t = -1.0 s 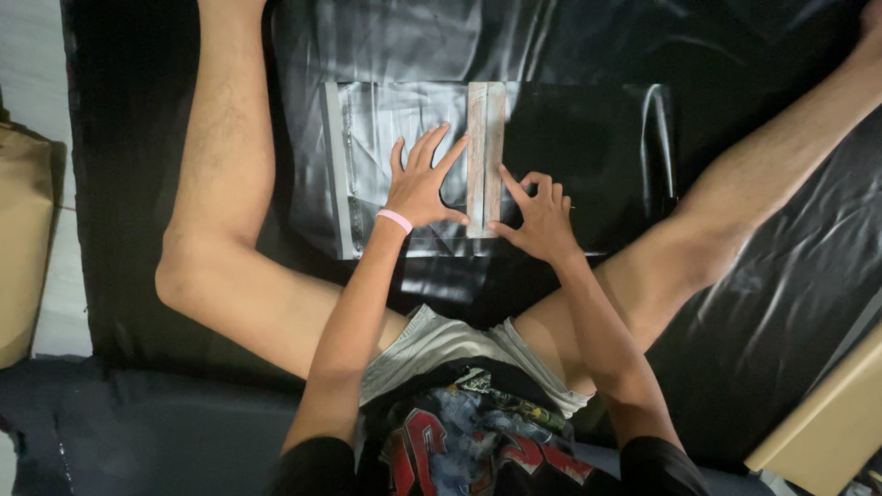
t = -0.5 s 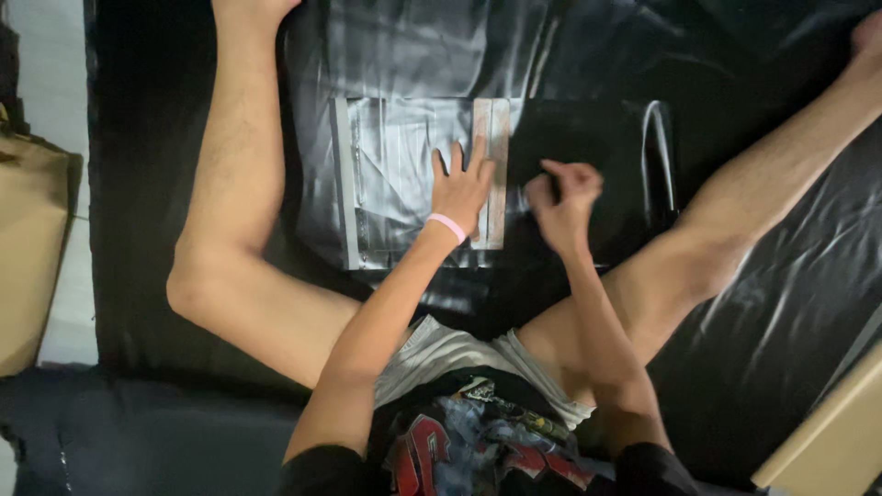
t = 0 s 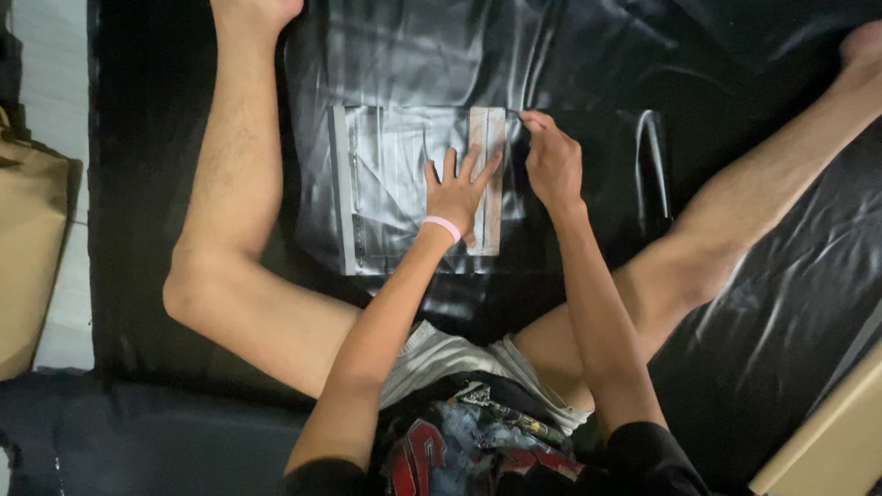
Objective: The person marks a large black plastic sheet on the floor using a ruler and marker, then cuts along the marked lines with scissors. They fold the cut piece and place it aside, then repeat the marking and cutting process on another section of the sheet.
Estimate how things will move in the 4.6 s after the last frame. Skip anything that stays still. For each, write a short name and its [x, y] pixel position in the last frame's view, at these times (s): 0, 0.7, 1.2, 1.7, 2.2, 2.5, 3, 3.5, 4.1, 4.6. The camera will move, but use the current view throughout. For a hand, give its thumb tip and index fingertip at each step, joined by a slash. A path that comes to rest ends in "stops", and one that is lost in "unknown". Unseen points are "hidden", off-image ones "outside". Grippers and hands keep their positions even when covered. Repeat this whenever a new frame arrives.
slotted wooden ruler: [485, 180] [486, 178] [485, 179] [520, 181] stops
small thin metal marking tool: [517, 114] hidden hidden [535, 199] [543, 202] [544, 201] [544, 203] [541, 203] hidden hidden
left hand: [467, 246]/[497, 152] [467, 247]/[497, 153] [466, 247]/[471, 166] [497, 252]/[520, 177] stops
right hand: [530, 119]/[519, 109] [516, 267]/[495, 260] [493, 205]/[483, 190] [563, 205]/[550, 200] [571, 205]/[556, 201] [570, 203]/[556, 200] [569, 204]/[556, 201] [568, 202]/[554, 199] [571, 127]/[565, 117] [547, 279]/[532, 260]

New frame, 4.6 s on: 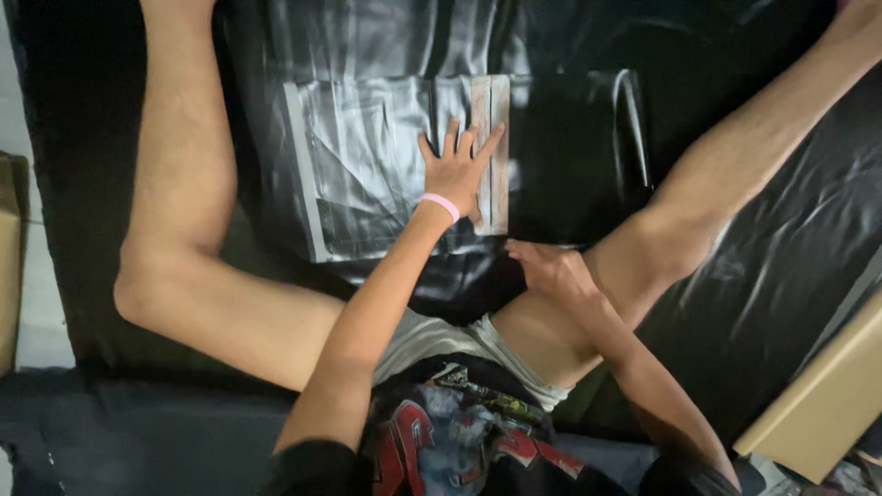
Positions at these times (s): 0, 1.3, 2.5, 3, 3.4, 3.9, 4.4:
slotted wooden ruler: [491, 156] [510, 157] [521, 154] stops
small thin metal marking tool: hidden [527, 182] [548, 186] [546, 187] [548, 185] hidden hidden
left hand: [475, 227]/[497, 124] [491, 231]/[513, 157] [506, 229]/[527, 153] [504, 230]/[526, 153] [504, 231]/[525, 154] [506, 222]/[533, 128] [506, 222]/[533, 130]
right hand: [526, 252]/[508, 234] [555, 194]/[541, 187] [582, 189]/[564, 184] [582, 186]/[564, 184] [582, 185]/[564, 181] [571, 95]/[565, 83] [542, 252]/[536, 243]

